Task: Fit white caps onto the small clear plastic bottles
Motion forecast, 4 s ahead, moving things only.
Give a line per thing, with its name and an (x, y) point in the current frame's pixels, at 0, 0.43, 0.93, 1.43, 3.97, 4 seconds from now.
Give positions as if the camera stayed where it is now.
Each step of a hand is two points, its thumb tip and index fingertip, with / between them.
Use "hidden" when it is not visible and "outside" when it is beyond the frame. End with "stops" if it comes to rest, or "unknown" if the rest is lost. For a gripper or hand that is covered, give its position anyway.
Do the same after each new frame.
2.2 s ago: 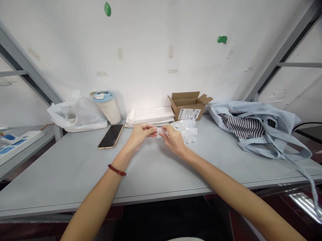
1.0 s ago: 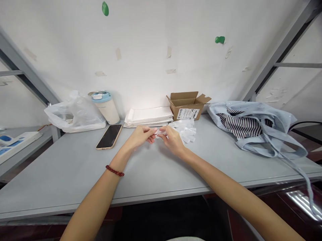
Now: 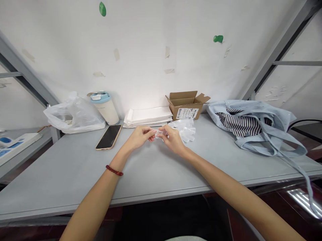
right hand: (159, 134)/(159, 132) (158, 134)/(161, 133) (157, 133)/(161, 134) (162, 126)/(162, 128) unknown

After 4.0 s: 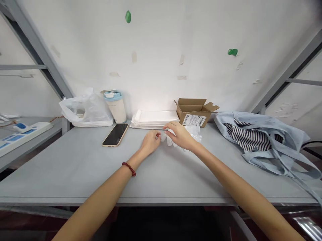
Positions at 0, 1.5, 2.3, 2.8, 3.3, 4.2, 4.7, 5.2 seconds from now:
bunch of small clear plastic bottles: (167, 139) (174, 137) stops
left hand: (160, 136)/(162, 135) (160, 131)/(161, 130) (165, 131)/(164, 133) (166, 131)/(165, 133) (166, 131)/(165, 133) (166, 131)/(165, 134) (165, 132)/(164, 135) (164, 130)/(162, 134)

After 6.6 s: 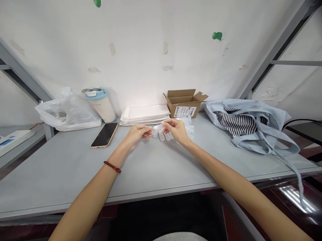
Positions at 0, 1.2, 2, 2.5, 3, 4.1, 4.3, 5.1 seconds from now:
small clear plastic bottle: (155, 133) (143, 135) (145, 134) hidden hidden (138, 142) stops
left hand: (153, 128)/(152, 131) (138, 129)/(133, 131) (146, 130)/(146, 130) (146, 135)/(145, 138) (149, 132)/(151, 132) (153, 128)/(153, 130) (153, 129)/(153, 130) (155, 132)/(155, 135)
right hand: (163, 123)/(164, 125) (152, 143)/(153, 137) (156, 140)/(156, 138) (161, 129)/(159, 130) (161, 125)/(161, 125) (161, 124)/(162, 125) (161, 124)/(162, 126) (160, 127)/(160, 128)

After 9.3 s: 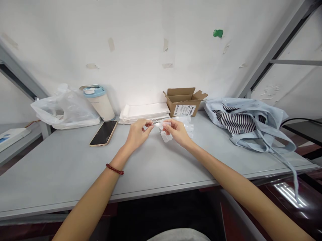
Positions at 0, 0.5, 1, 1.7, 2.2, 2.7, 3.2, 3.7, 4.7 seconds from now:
small clear plastic bottle: hidden hidden (156, 125) (143, 138) (142, 135) (140, 134) hidden hidden hidden
left hand: (154, 126)/(154, 125) (154, 128)/(154, 131) (152, 122)/(153, 126) (139, 127)/(138, 132) (144, 133)/(144, 130) (143, 134)/(142, 131) (148, 127)/(149, 123) (153, 128)/(153, 131) (155, 128)/(155, 131)
right hand: (163, 124)/(162, 125) (162, 126)/(162, 126) (162, 124)/(161, 124) (161, 134)/(160, 131) (161, 134)/(161, 130) (159, 135)/(160, 134) (165, 123)/(161, 123) (167, 119)/(164, 123) (166, 120)/(165, 126)

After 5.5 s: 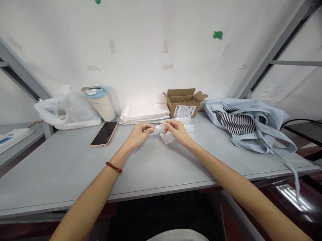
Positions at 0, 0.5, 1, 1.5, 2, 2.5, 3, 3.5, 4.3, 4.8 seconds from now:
bunch of small clear plastic bottles: (166, 135) (165, 134) (165, 135) (166, 134) (165, 135) (165, 135) (165, 135) (171, 126) stops
small clear plastic bottle: hidden hidden hidden hidden hidden hidden (154, 125) (152, 129) (152, 133) (151, 133)
left hand: (154, 129)/(155, 130) (155, 127)/(153, 133) (155, 132)/(153, 138) (152, 124)/(151, 130) (155, 128)/(153, 135) (154, 127)/(152, 134) (148, 121)/(148, 129) (155, 127)/(153, 136) (146, 134)/(145, 132) (144, 128)/(146, 129)
right hand: (164, 123)/(162, 127) (165, 122)/(163, 126) (164, 125)/(163, 130) (165, 121)/(163, 126) (163, 124)/(162, 129) (162, 126)/(160, 130) (162, 128)/(159, 124) (157, 138)/(148, 135) (162, 137)/(163, 137) (159, 136)/(159, 135)

